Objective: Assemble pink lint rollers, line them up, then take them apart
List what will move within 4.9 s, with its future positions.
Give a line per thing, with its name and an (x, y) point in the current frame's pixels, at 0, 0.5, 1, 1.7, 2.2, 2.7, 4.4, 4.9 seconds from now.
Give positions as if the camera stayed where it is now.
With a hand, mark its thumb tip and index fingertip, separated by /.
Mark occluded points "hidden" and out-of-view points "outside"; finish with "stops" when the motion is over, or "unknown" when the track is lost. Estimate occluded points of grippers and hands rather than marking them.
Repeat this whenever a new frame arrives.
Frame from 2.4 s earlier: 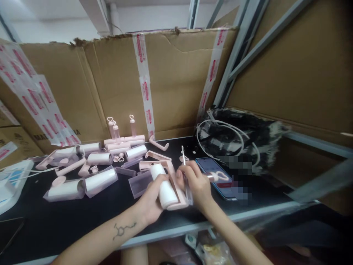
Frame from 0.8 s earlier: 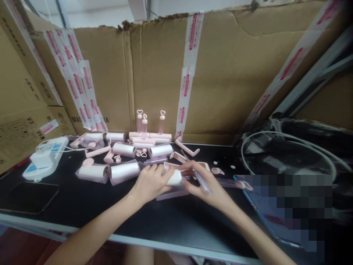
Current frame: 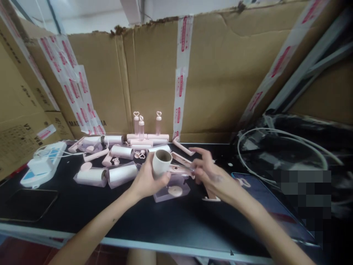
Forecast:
clear-handled screwdriver: (205, 172) (187, 153) (177, 156) hidden hidden hidden hidden hidden
white lint roll: (161, 163) (169, 172) (167, 169) (166, 180) (162, 175) stops
translucent roller cover: (172, 191) (172, 191) (172, 191) (166, 186) (162, 183) stops
pink roller frame: (210, 191) (210, 191) (210, 191) (210, 191) (166, 222) (163, 206) (149, 190) (149, 190)
clear roller handle with pink heart cap: (236, 181) hidden hidden (232, 179) (220, 178) (208, 177) hidden hidden
left hand: (169, 170)/(162, 155) (181, 181)/(173, 162) (179, 179)/(172, 161) (183, 195)/(176, 174) (172, 228)/(166, 222) (151, 205)/(160, 195) outside unknown
right hand: (192, 164)/(190, 158) (174, 151)/(184, 153) (172, 160)/(174, 158) (226, 180)/(220, 178) unknown

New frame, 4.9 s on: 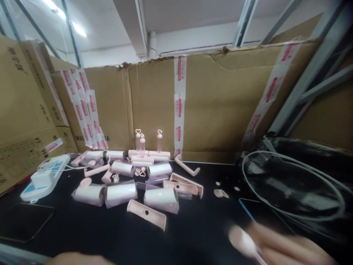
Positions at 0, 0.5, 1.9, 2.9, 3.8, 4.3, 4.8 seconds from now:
white lint roll: (161, 197) (161, 197) (191, 181) (201, 175) stops
translucent roller cover: (162, 206) (162, 206) (193, 190) hidden (200, 182) stops
pink roller frame: (147, 214) (147, 214) (175, 188) stops
white lint roll: hidden hidden hidden (171, 212) (158, 239) (166, 235) (179, 195)
pink roller frame: (159, 154) (159, 154) (159, 154) (170, 204) (170, 245) (178, 226) (197, 194)
clear roller handle with pink heart cap: (159, 141) (159, 141) (158, 141) (194, 184) (200, 230) (204, 260) (231, 206)
translucent roller cover: (160, 159) (160, 159) (160, 159) (168, 220) (171, 230) stops

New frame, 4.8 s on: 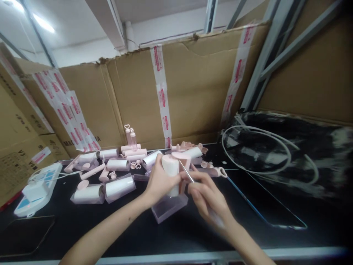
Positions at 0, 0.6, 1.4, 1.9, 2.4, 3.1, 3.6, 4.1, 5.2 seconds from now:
clear-handled screwdriver: hidden (179, 168) (180, 173) (193, 166) (169, 159) (190, 156) hidden hidden hidden
white lint roll: (171, 175) (160, 164) (154, 178) (151, 170) (165, 186) (171, 195) (149, 180) (142, 177) (142, 177)
pink roller frame: (183, 169) (172, 155) (171, 165) (171, 175) (171, 175) (171, 175) (179, 173) (173, 168) (184, 202)
clear roller handle with pink heart cap: (210, 172) (211, 166) (197, 170) (197, 170) (197, 170) (197, 170) (195, 168) (194, 167) (219, 168)
translucent roller cover: (169, 208) (169, 208) (169, 208) (169, 208) (169, 208) (172, 205) (151, 189) hidden (144, 184)
round pink end cap: hidden hidden (164, 176) (157, 208) (157, 208) hidden hidden hidden hidden
left hand: (184, 174)/(171, 161) (165, 154)/(162, 156) (157, 180)/(158, 172) (159, 175)/(154, 162) (175, 187)/(169, 167) (185, 208)/(179, 185) (149, 189)/(155, 169) (165, 184)/(166, 179) (176, 212)/(176, 194)

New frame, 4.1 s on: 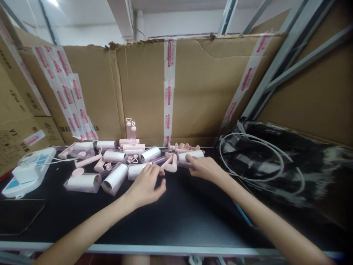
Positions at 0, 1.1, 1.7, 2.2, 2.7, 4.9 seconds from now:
pink roller frame: (173, 165) (180, 198) (184, 169) stops
clear roller handle with pink heart cap: (190, 166) (216, 169) (178, 198) (168, 220) (162, 253) (165, 223)
left hand: (163, 179)/(164, 175) (171, 206)/(172, 189) (188, 192)/(187, 201) (158, 225)/(156, 222) outside (157, 235)/(154, 229)
right hand: (192, 167)/(189, 163) (206, 170)/(204, 166) (189, 197)/(191, 179) (172, 225)/(189, 234) (179, 251)/(185, 259) (164, 227)/(189, 231)

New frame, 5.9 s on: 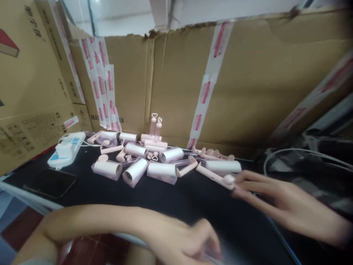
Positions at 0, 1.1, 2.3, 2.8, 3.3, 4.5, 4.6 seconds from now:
clear-handled screwdriver: hidden hidden hidden hidden (224, 232) (241, 169) (223, 174)
white lint roll: hidden (198, 194) (193, 218) (183, 220) (185, 210) (175, 171) (177, 175)
pink roller frame: (156, 144) (196, 183) (209, 229) (198, 209) (199, 203) (220, 203) (220, 203)
clear roller handle with pink heart cap: (158, 130) (200, 154) outside (232, 222) (225, 219) (251, 211) (251, 211)
translucent roller cover: hidden (201, 201) (186, 195) stops
left hand: outside/(214, 254) (177, 203)/(161, 166) (214, 237)/(201, 206) (197, 225)/(184, 208) (206, 220)/(189, 200) (182, 177)/(173, 164) (178, 181)/(174, 166)
right hand: (230, 194)/(231, 200) (189, 157)/(194, 161) unknown

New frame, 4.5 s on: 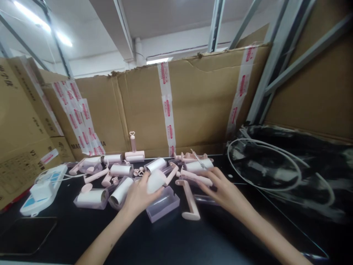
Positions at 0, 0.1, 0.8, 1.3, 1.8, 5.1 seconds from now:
clear-handled screwdriver: (203, 166) (189, 174) (165, 168) (185, 159) (170, 154) hidden
white lint roll: (155, 182) (157, 185) (154, 188) (149, 175) (160, 181) (154, 195)
pink roller frame: (190, 199) (190, 199) (190, 199) (190, 199) (190, 199) (208, 193)
clear roller handle with pink heart cap: (207, 199) (207, 199) (207, 199) (207, 199) (207, 199) (236, 193)
round pink end cap: hidden hidden (165, 187) (166, 200) (166, 200) hidden
left hand: (161, 186)/(153, 176) (159, 191)/(154, 178) (153, 194)/(152, 181) (155, 183)/(149, 171) (168, 190)/(162, 175) (204, 187)/(208, 186)
right hand: (197, 180)/(194, 176) (186, 181)/(181, 177) (169, 187)/(164, 180) (183, 166)/(177, 161) (160, 159)/(166, 159) (222, 198)/(216, 192)

